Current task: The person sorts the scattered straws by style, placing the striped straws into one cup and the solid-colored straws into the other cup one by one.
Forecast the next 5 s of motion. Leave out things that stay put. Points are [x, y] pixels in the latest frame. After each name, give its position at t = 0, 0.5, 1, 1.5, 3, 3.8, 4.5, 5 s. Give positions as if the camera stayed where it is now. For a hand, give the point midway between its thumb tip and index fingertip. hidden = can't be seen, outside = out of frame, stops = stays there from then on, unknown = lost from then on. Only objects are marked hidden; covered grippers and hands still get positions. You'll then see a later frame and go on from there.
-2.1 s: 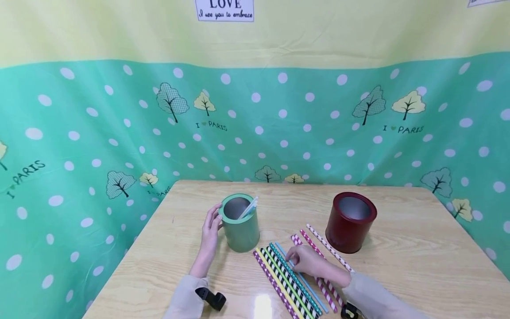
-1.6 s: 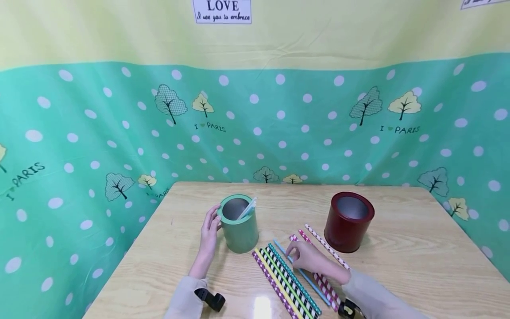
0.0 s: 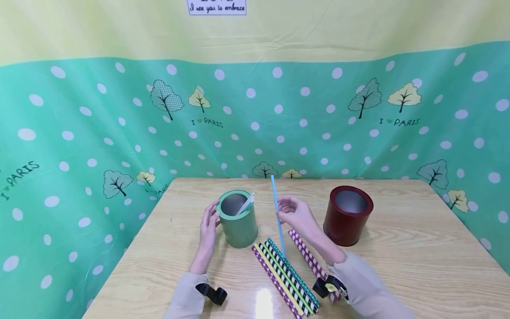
light blue straw: [278, 216] [272, 204] [270, 195] [260, 191] [246, 205] stops
right hand: [274, 208] [270, 199] [269, 190] [262, 188] [262, 232] [270, 257] [272, 262] [274, 263]

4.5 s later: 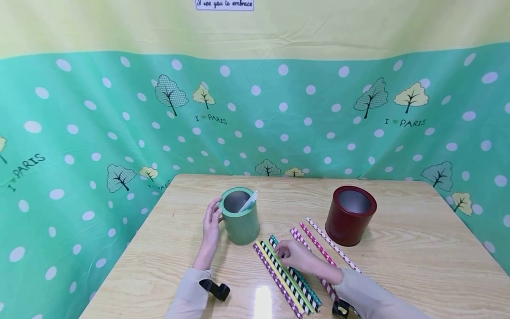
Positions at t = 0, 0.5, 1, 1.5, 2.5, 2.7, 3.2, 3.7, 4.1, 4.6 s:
light green straw: [289, 276] [289, 276] [289, 277] [291, 277] [292, 272] [290, 266] [280, 245] [274, 224] [272, 206] [271, 195]
black and white striped straw: [294, 275] [296, 273] [306, 272] stops
teal polka-dot straw: [298, 272] [305, 273] [311, 276] stops
right hand: [274, 260] [276, 261] [276, 267] [277, 269] [281, 261] [280, 254] [276, 234] [271, 216] [270, 204] [269, 193]

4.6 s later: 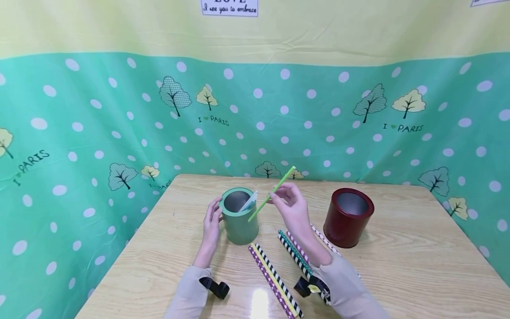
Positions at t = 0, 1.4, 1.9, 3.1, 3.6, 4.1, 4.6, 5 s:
light green straw: [272, 194] [232, 208] stops
black and white striped straw: [279, 280] [279, 280] [279, 280] [279, 280] [279, 280] [279, 280] [289, 275] [301, 271]
left hand: [217, 203] [209, 204] [217, 210] [266, 270] [266, 275] stops
right hand: [269, 193] [280, 202] [325, 207] [357, 215] [358, 220] stops

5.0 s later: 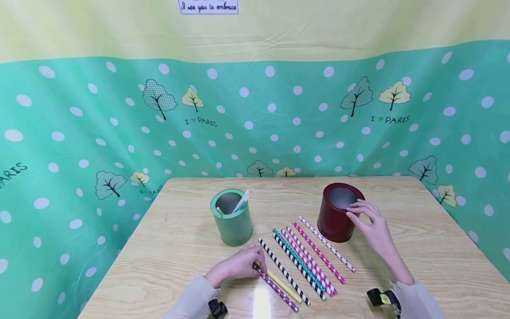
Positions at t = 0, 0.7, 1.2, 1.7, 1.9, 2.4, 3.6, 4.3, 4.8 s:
purple polka-dot straw: [270, 282] [269, 279] [273, 264] [280, 241] [283, 232] [292, 213] [322, 175] [331, 196] [331, 199]
left hand: [259, 278] [261, 277] [265, 265] [274, 245] [279, 238] [290, 219] [325, 180] [323, 186] [311, 206]

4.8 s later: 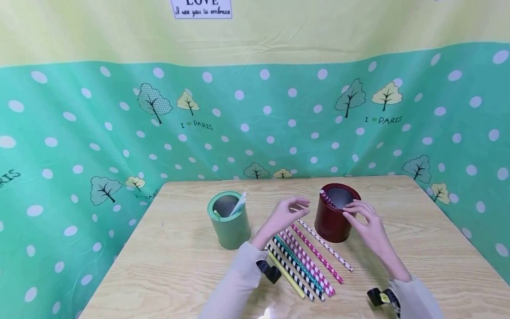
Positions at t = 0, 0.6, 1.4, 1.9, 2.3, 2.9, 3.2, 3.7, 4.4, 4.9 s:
yellow straw: [282, 269] [282, 269] [282, 269] [279, 266] [278, 267] [277, 267] [277, 268] [280, 255] [282, 231] [297, 211]
left hand: [308, 207] [296, 229] [284, 259] [276, 265] [272, 264] [270, 265] [270, 265] [273, 255] [282, 235] [295, 222]

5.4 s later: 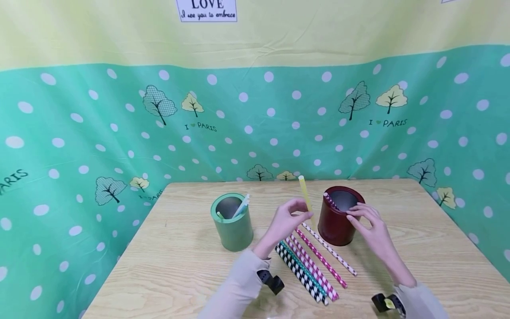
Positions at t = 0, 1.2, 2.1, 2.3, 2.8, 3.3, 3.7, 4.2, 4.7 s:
yellow straw: [308, 200] [319, 178] [320, 180] [319, 180] [324, 190] [330, 199] stops
left hand: [309, 211] [322, 184] [322, 184] [321, 183] [320, 182] [311, 194] [305, 207] [301, 222] [297, 238]

